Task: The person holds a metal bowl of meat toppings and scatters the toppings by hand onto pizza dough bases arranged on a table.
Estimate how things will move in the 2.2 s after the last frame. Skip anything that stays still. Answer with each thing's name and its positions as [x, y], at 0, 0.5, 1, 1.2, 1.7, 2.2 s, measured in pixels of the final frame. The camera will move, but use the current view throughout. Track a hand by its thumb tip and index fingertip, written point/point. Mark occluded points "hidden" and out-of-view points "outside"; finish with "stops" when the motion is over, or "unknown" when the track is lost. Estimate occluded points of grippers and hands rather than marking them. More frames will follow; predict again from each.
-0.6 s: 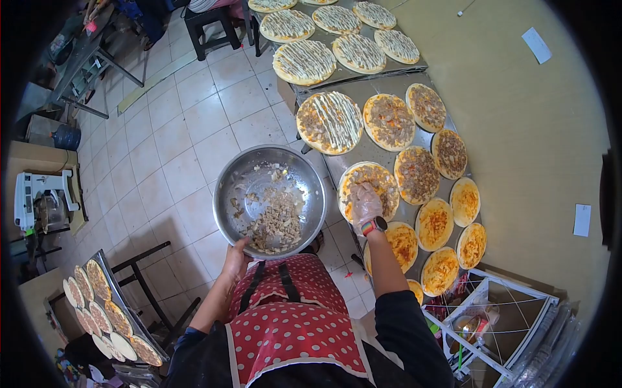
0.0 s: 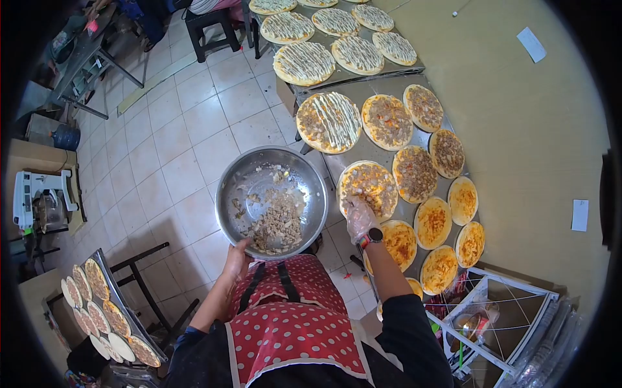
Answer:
metal bowl of meat toppings: [272, 203] [278, 206] [283, 204] stops
left hand: [248, 238]/[252, 235] [252, 241]/[257, 237] [258, 241]/[262, 237] [261, 242]/[264, 238] stops
right hand: [352, 215]/[346, 204] [367, 218]/[365, 211] [378, 212]/[378, 208] [379, 199]/[378, 194] [389, 189]/[388, 188] [376, 216]/[376, 213]

